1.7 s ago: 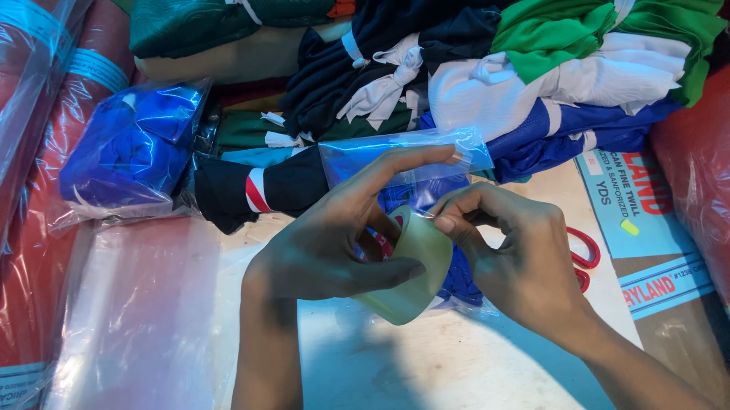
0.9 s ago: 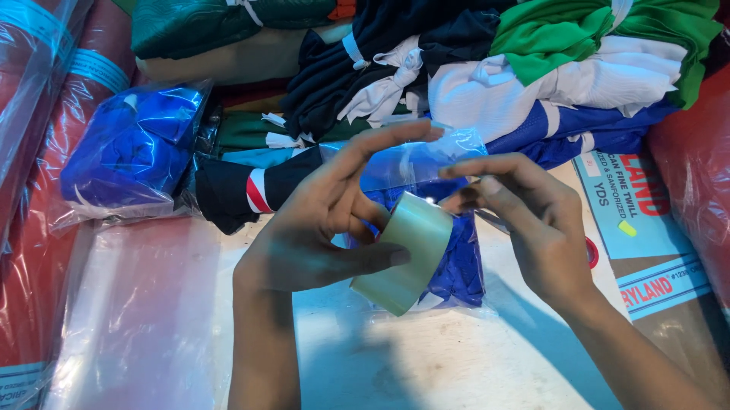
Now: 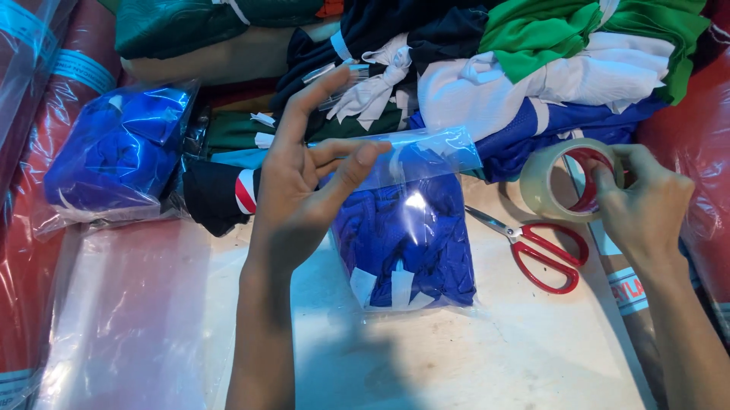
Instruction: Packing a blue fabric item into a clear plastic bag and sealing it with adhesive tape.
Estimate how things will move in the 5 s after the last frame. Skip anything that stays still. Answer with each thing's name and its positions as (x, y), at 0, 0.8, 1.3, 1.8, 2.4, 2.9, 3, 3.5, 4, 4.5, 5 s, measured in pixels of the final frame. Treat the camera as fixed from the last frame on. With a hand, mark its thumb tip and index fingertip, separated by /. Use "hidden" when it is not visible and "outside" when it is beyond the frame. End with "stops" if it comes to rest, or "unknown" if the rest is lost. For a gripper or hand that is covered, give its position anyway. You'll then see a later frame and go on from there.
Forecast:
roll of clear adhesive tape: (570, 182) (594, 193) (578, 195) stops
clear plastic bag of blue fabric: (401, 222) (401, 222) (401, 222) (401, 222) (401, 222) (402, 223) (398, 214) (367, 204) stops
short strip of clear tape: (335, 73) (320, 64) (372, 99) (418, 169) (469, 32) (501, 16) (499, 22) (479, 15) (466, 21) (445, 28) (454, 25)
left hand: (376, 155)/(347, 75) (351, 130)/(314, 64) (378, 158)/(381, 108) (413, 178)/(415, 167) (335, 129)/(308, 111) (355, 149)/(320, 102) (341, 146)/(300, 88) (348, 128)/(357, 94) (413, 177)/(388, 103) (403, 187)/(402, 112) (417, 192)/(433, 136)
right hand: (603, 168)/(607, 153) (591, 180)/(579, 163) (574, 149)/(574, 131) (438, 107)/(421, 147) (469, 120)/(489, 52) (451, 131)/(510, 28) (459, 130)/(504, 27) (399, 176)/(491, 34) (402, 179)/(477, 44) (402, 181)/(454, 54) (408, 180)/(464, 52)

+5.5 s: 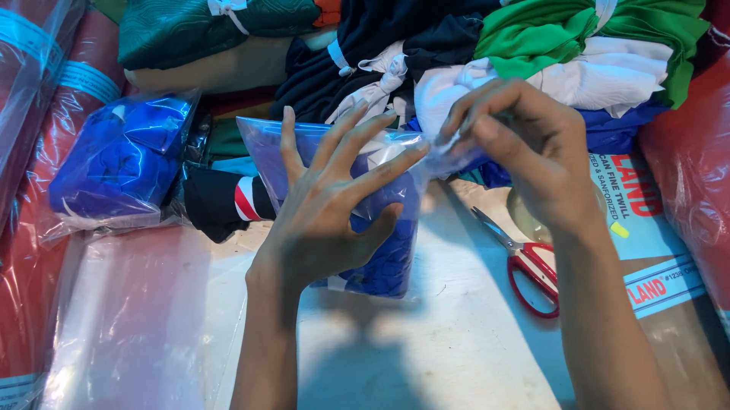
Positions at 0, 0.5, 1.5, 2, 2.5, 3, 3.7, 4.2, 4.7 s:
short strip of clear tape: (448, 156) (410, 198) (405, 194) (404, 192) (407, 188) hidden hidden hidden hidden
left hand: (405, 203)/(424, 148) (417, 235)/(424, 137) (386, 188)/(418, 152) (386, 189)/(417, 153) (385, 190)/(416, 155) (385, 191)/(416, 154) (400, 185)/(419, 154) (400, 213)/(418, 155) (414, 214)/(419, 157)
right hand: (478, 125)/(469, 131) (412, 207)/(424, 199) (403, 202)/(416, 197) (404, 197)/(416, 187) (403, 188)/(427, 176) (401, 184)/(446, 145) (425, 207)/(434, 177) (418, 196)/(422, 178) (406, 226)/(407, 207)

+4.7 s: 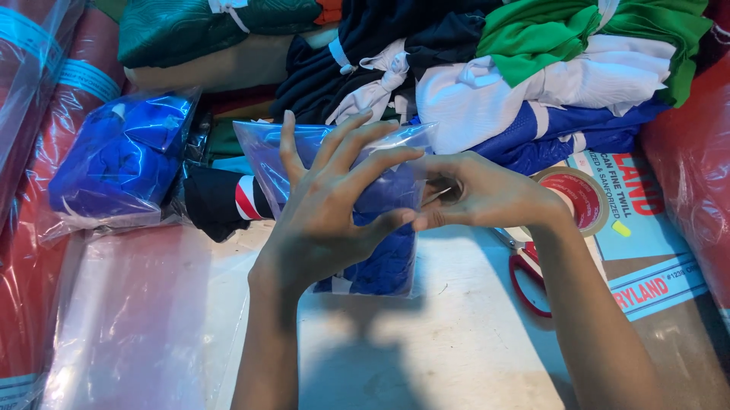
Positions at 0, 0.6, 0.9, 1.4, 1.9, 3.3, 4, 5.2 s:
clear plastic bag of blue fabric: (359, 207) (359, 210) (360, 209) (348, 209) (377, 205) (398, 194) (398, 194) (413, 197)
left hand: (418, 213)/(422, 156) (408, 211)/(423, 162) (414, 186)/(422, 160) (414, 164)/(419, 128) (380, 139)/(351, 101) (367, 180)/(325, 115) (356, 151)/(322, 102) (362, 174)/(364, 127)
right hand: (409, 225)/(409, 206) (397, 201)/(410, 215) (415, 200)/(417, 212) (411, 225)/(406, 199) (417, 194)/(405, 167) (436, 176)/(459, 102) (425, 170)/(454, 102) (480, 94)/(475, 99)

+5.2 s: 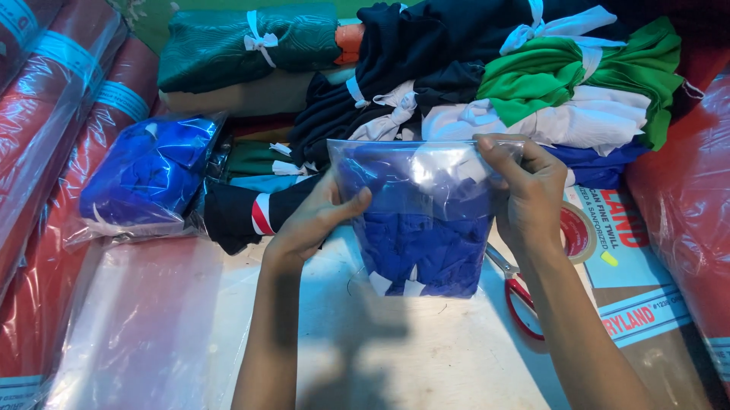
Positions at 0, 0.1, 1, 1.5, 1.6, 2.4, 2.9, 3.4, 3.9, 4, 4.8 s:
clear plastic bag of blue fabric: (420, 216) (417, 219) (357, 222) (402, 237) (404, 239) (418, 245) (429, 248) (422, 250) stops
left hand: (377, 193)/(377, 154) (375, 190)/(376, 161) (314, 188)/(349, 163) (395, 295)/(355, 222) (393, 302)/(356, 224) (408, 322)/(372, 237) (398, 299)/(380, 236) (358, 191)/(354, 182) (341, 176)/(351, 182) (333, 174)/(346, 178) (389, 174)/(384, 171)
right hand: (479, 132)/(475, 135) (534, 124)/(480, 129) (433, 194)/(395, 209) (456, 312)/(452, 227) (450, 317)/(451, 226) (445, 293)/(444, 244) (446, 317)/(452, 244) stops

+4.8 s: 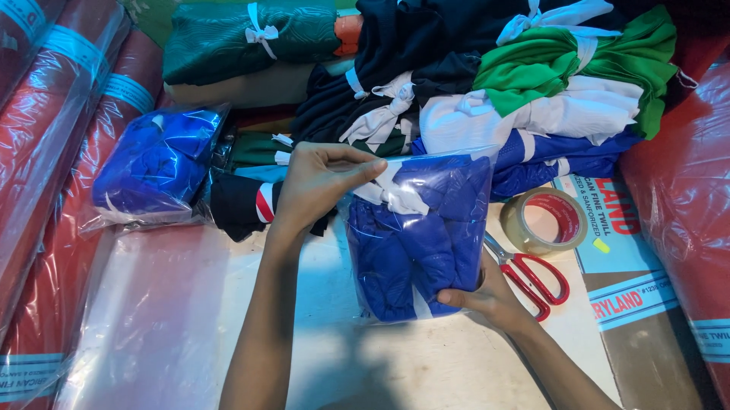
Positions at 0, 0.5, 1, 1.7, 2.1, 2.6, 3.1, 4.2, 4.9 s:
clear plastic bag of blue fabric: (417, 235) (416, 235) (419, 237) (427, 219) (436, 205) (401, 189) (403, 182) (423, 199) (409, 218)
left hand: (386, 163)/(382, 160) (453, 150)/(433, 136) (486, 158)/(474, 149) (338, 212)/(345, 170) (403, 275)/(396, 220) (388, 262)/(373, 214) (388, 262)/(374, 214) (400, 272)/(384, 217) (398, 205)/(342, 152)
right hand: (440, 295)/(444, 234) (438, 295)/(443, 233) (439, 296)/(444, 232) (451, 275)/(455, 220) (459, 263)/(459, 210) (468, 255)/(446, 218) (468, 254)/(453, 245) (483, 258)/(471, 218) (436, 279)/(440, 231)

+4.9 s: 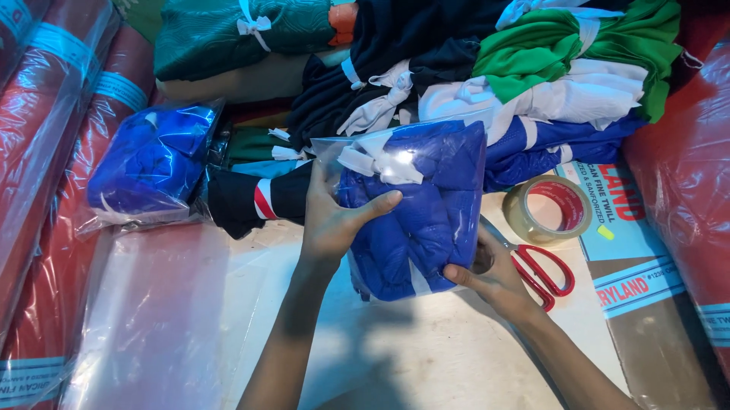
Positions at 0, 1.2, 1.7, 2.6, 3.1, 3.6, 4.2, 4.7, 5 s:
clear plastic bag of blue fabric: (411, 208) (437, 192) (441, 191) (419, 208) (446, 194) (452, 182) (476, 174) (521, 155) (460, 182)
left hand: (399, 195)/(340, 143) (351, 195)/(379, 188) (397, 265)/(382, 201) (395, 245)/(391, 192) (342, 250)/(375, 266) (386, 258)/(372, 265) (382, 243)/(380, 257) (343, 216)/(355, 219) (385, 242)/(377, 233)
right hand: (439, 270)/(442, 221) (470, 257)/(452, 228) (464, 265)/(460, 222) (469, 273)/(436, 232) (489, 269)/(473, 203) (468, 256)/(479, 208) (471, 246)/(500, 204) (524, 221)/(542, 194) (471, 253)/(494, 208)

